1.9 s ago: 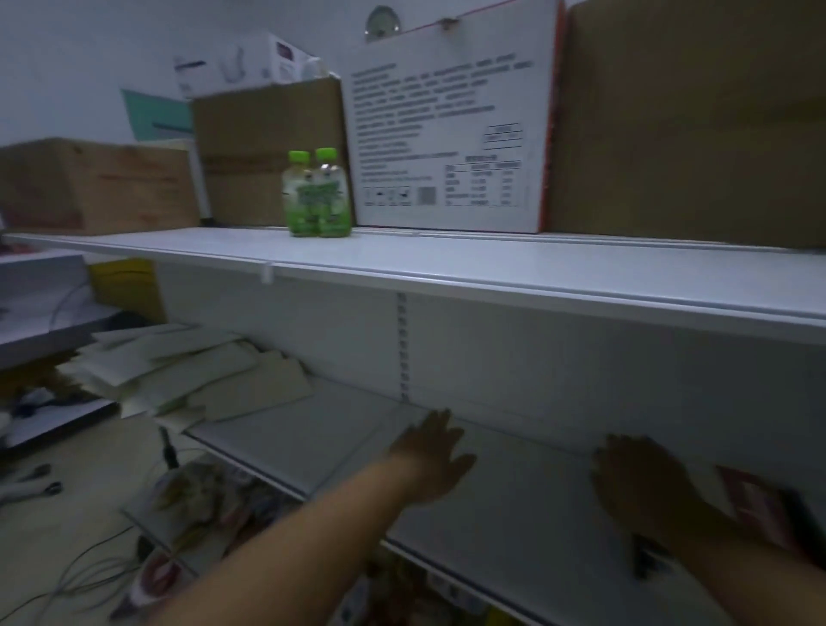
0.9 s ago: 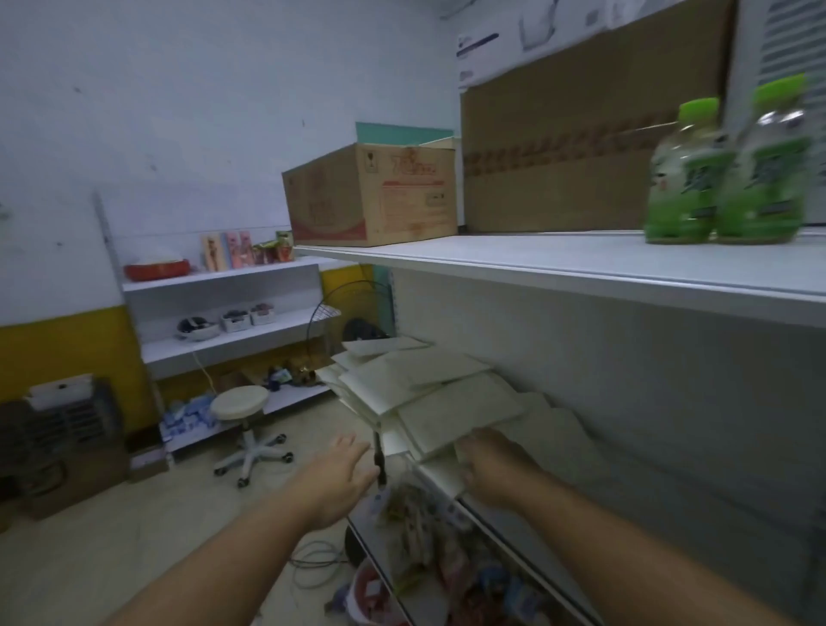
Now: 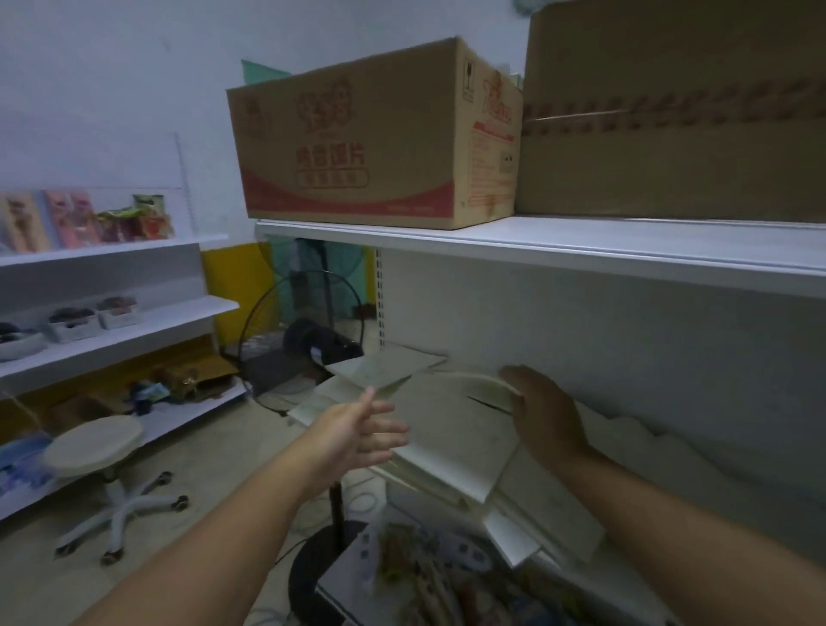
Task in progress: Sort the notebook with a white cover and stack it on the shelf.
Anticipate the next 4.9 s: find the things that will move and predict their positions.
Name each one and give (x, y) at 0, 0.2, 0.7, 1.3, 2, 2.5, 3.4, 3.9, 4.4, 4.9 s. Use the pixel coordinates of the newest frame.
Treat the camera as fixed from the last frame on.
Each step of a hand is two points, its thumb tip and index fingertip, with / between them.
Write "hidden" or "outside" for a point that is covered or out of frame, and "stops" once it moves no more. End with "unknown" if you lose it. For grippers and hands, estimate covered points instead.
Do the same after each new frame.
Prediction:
bunch of white notebooks: (454, 428) (390, 416) (334, 371) (380, 346) (353, 320) (296, 316) (427, 386) outside hidden hidden
left hand: (373, 388)/(400, 408) (370, 403)/(396, 422) (313, 386)/(324, 382) (314, 359)/(322, 342) (345, 321)/(355, 323) (308, 326)/(328, 334) (431, 384)/(447, 389) outside unknown
right hand: (517, 395)/(506, 373) (451, 431)/(434, 417) (466, 455)/(518, 402) (498, 341)/(498, 331) (408, 350)/(421, 334) (447, 379)/(461, 360) (432, 381)/(445, 391) outside unknown

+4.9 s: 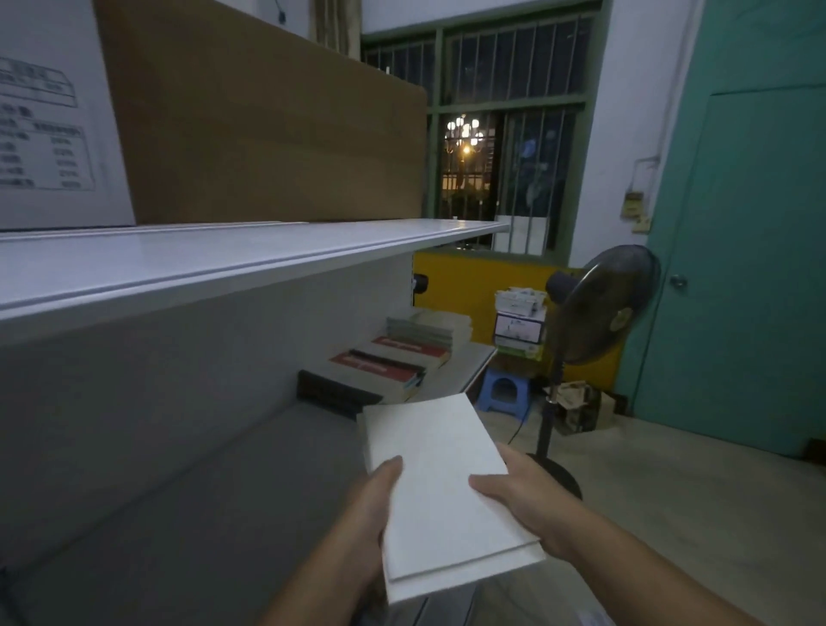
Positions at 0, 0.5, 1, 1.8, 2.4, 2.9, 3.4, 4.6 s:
bunch of white notebooks: (443, 490) (388, 451) (263, 491) (255, 488) (277, 463) (298, 438) stops
left hand: (410, 464)/(425, 475) (380, 389)/(386, 392) (342, 430)/(271, 459) (345, 457)/(271, 447) unknown
right hand: (470, 476)/(462, 447) (441, 395)/(426, 379) (337, 424)/(322, 417) (354, 438)/(308, 431) unknown

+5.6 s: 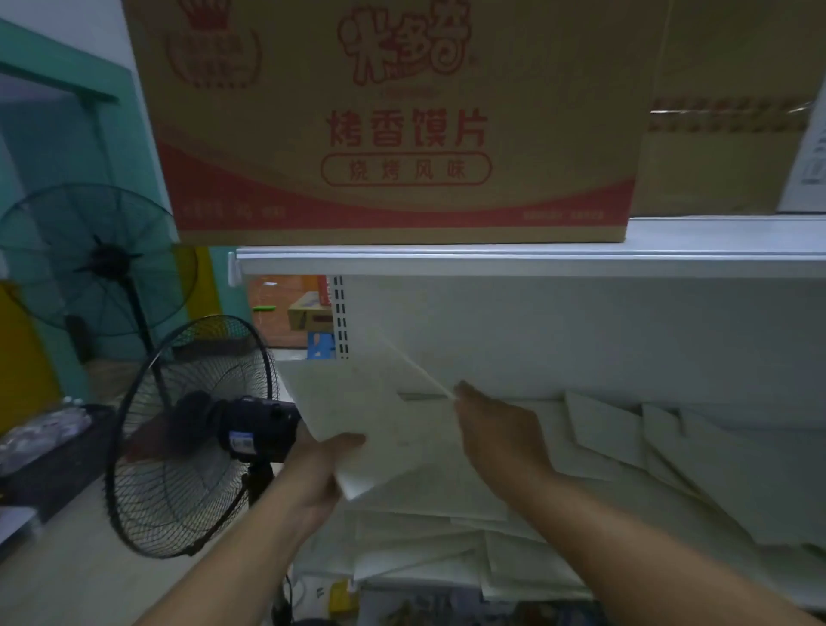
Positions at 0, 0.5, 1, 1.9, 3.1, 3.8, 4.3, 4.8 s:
bunch of white notebooks: (361, 419) (355, 442) (337, 464) outside outside outside outside outside
left hand: (374, 438)/(358, 397) (347, 454)/(345, 422) (327, 497)/(323, 455) outside outside outside outside outside
right hand: (461, 419)/(457, 403) (469, 459)/(501, 433) (506, 431)/(500, 427) outside outside outside outside outside

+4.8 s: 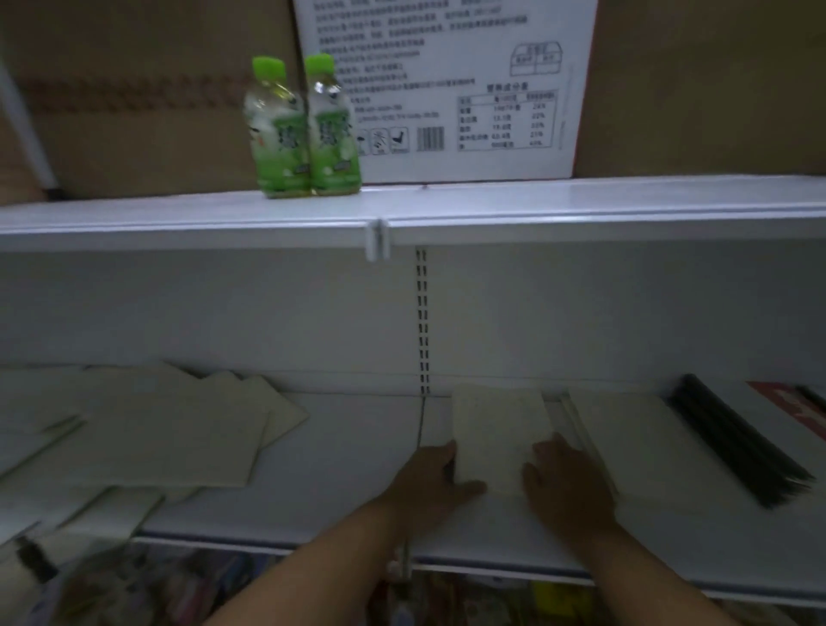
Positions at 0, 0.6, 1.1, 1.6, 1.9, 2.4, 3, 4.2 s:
bunch of white notebooks: (168, 432) (168, 432) (168, 432) (89, 400) (59, 416) (73, 426) (79, 414) (307, 436)
left hand: (483, 483)/(465, 450) (62, 428)/(67, 389) (4, 465)/(32, 463) (23, 396)/(28, 378) outside/(5, 395) (5, 396)/(30, 403) outside/(48, 388) (224, 448)/(272, 404)
right hand: (529, 481)/(539, 487) (188, 481)/(193, 433) (165, 502)/(176, 476) (127, 444)/(170, 407) (134, 473)/(205, 432) (4, 454)/(60, 444) (75, 422)/(112, 385) (326, 437)/(361, 398)

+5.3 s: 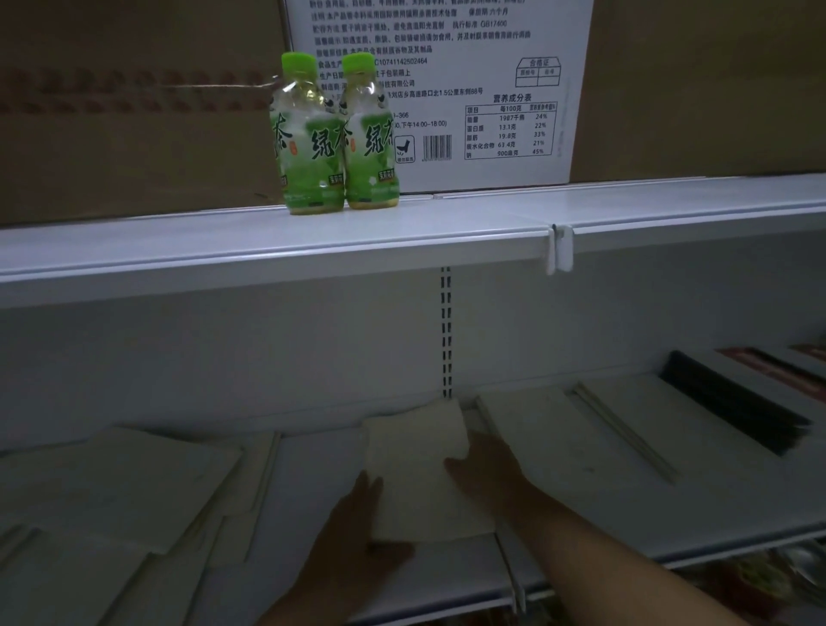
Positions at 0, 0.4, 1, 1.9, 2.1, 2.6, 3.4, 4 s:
bunch of white notebooks: (123, 484) (123, 484) (123, 484) outside outside outside outside (144, 588)
left hand: (432, 548)/(363, 460) (416, 534)/(368, 469) (226, 498)/(228, 458) outside outside outside outside outside/(56, 578)
right hand: (444, 453)/(460, 435) (431, 524)/(445, 436) (294, 521)/(305, 514) outside outside outside outside (131, 571)/(157, 534)

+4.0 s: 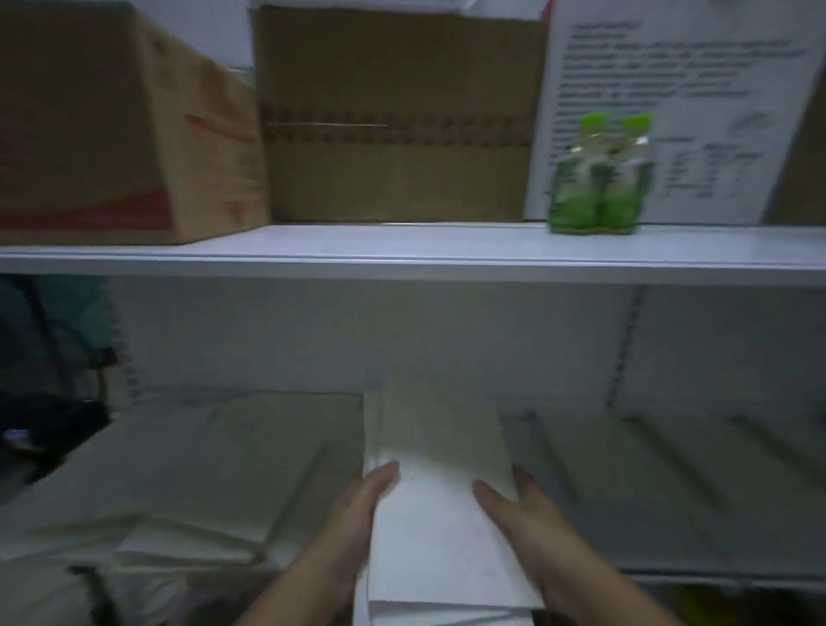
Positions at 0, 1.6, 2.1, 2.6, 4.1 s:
bunch of white notebooks: (441, 503) outside (813, 463) (798, 460) hidden
left hand: (421, 470)/(437, 473) outside/(811, 433) outside outside (217, 581)/(214, 545)
right hand: (473, 481)/(473, 461) outside outside outside (311, 481)/(298, 446)

